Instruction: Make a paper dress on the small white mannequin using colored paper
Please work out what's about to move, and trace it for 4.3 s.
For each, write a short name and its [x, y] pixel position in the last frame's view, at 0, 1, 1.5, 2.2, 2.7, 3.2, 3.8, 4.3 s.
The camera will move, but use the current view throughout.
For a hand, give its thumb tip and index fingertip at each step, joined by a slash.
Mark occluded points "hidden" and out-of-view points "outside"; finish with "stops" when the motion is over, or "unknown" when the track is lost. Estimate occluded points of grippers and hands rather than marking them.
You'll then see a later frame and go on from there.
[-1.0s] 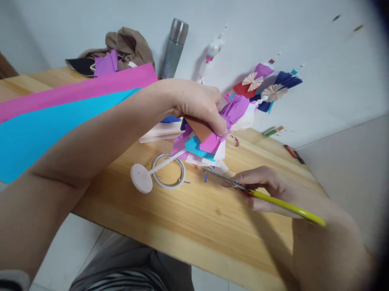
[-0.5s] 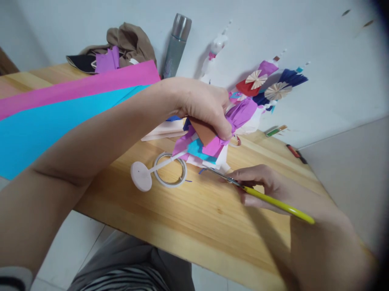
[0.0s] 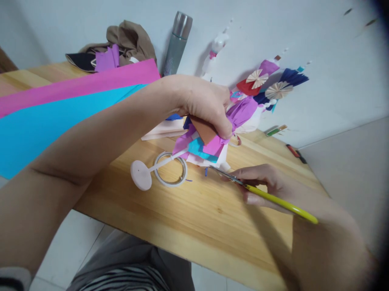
small white mannequin in layered multicolor paper dress: [210, 141] [212, 147] [214, 148] [213, 147] [214, 146] [214, 147] [216, 151] [216, 153]
scissors with yellow and red handles: [246, 187] [251, 190] [250, 190] [248, 189] [250, 190] [252, 190] [243, 190] [238, 187]
left hand: [225, 141]/[212, 127] [231, 147]/[214, 138] [232, 147]/[215, 136] [229, 146]/[214, 136] [229, 145]/[214, 138] [230, 146]/[215, 140] [230, 149]/[222, 144] [233, 152]/[218, 146]

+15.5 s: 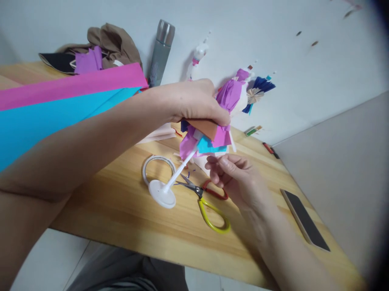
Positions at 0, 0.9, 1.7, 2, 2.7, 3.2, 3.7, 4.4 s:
small white mannequin in layered multicolor paper dress: [211, 133] [205, 123] [204, 114] [204, 113] [202, 110] [198, 123] [198, 136] [200, 143]
scissors with yellow and red handles: [205, 198] [205, 198] [205, 198] [205, 198] [205, 198] [205, 198] [216, 196] [267, 191]
left hand: [225, 125]/[207, 121] [221, 117]/[203, 111] [218, 104]/[200, 102] [217, 101]/[199, 99] [215, 104]/[197, 101] [213, 117]/[198, 113] [219, 129]/[201, 128] [219, 139]/[218, 142]

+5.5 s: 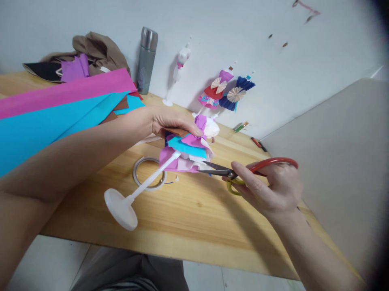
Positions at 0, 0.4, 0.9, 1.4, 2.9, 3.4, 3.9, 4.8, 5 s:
small white mannequin in layered multicolor paper dress: [188, 145] [190, 145] [184, 140] hidden [182, 150] stops
scissors with yellow and red handles: [238, 175] [240, 174] [253, 194] [236, 191] [230, 184] [228, 185] [232, 186] stops
left hand: [205, 139]/[203, 144] [209, 140]/[210, 143] [201, 135]/[193, 138] unknown
right hand: [236, 171]/[226, 164] [234, 171]/[229, 164] [263, 203]/[231, 202] [255, 195]/[221, 203] [229, 199]/[223, 196] [227, 201]/[221, 197] [230, 202]/[227, 199] [235, 202]/[229, 200] [236, 204]/[232, 199]

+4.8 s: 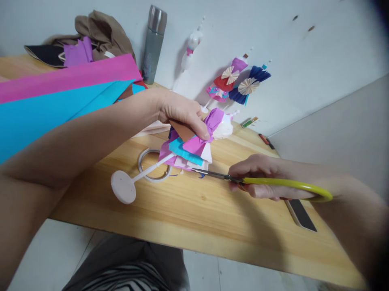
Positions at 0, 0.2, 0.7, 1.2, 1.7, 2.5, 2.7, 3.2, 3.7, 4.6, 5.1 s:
small white mannequin in layered multicolor paper dress: [190, 144] [190, 145] [190, 143] [191, 135] [194, 133] [194, 126] [197, 129] [196, 126] [197, 125] [198, 122] [199, 121]
scissors with yellow and red handles: [243, 181] [243, 181] [241, 187] [208, 186] stops
left hand: [212, 143]/[197, 140] [213, 145]/[196, 141] [211, 142]/[195, 138] [210, 132]/[198, 130] [211, 127]/[198, 125] [210, 121]/[198, 117] [212, 124]/[198, 117] [211, 119]/[197, 114] unknown
right hand: [246, 197]/[237, 195] [247, 199]/[239, 194] [246, 209]/[232, 197] [215, 188]/[198, 177] [206, 157]/[203, 166] [200, 159]/[202, 162] [203, 152]/[206, 163] [199, 158]/[208, 166] [203, 161]/[201, 161] [213, 109]/[207, 115] [218, 107]/[206, 120]

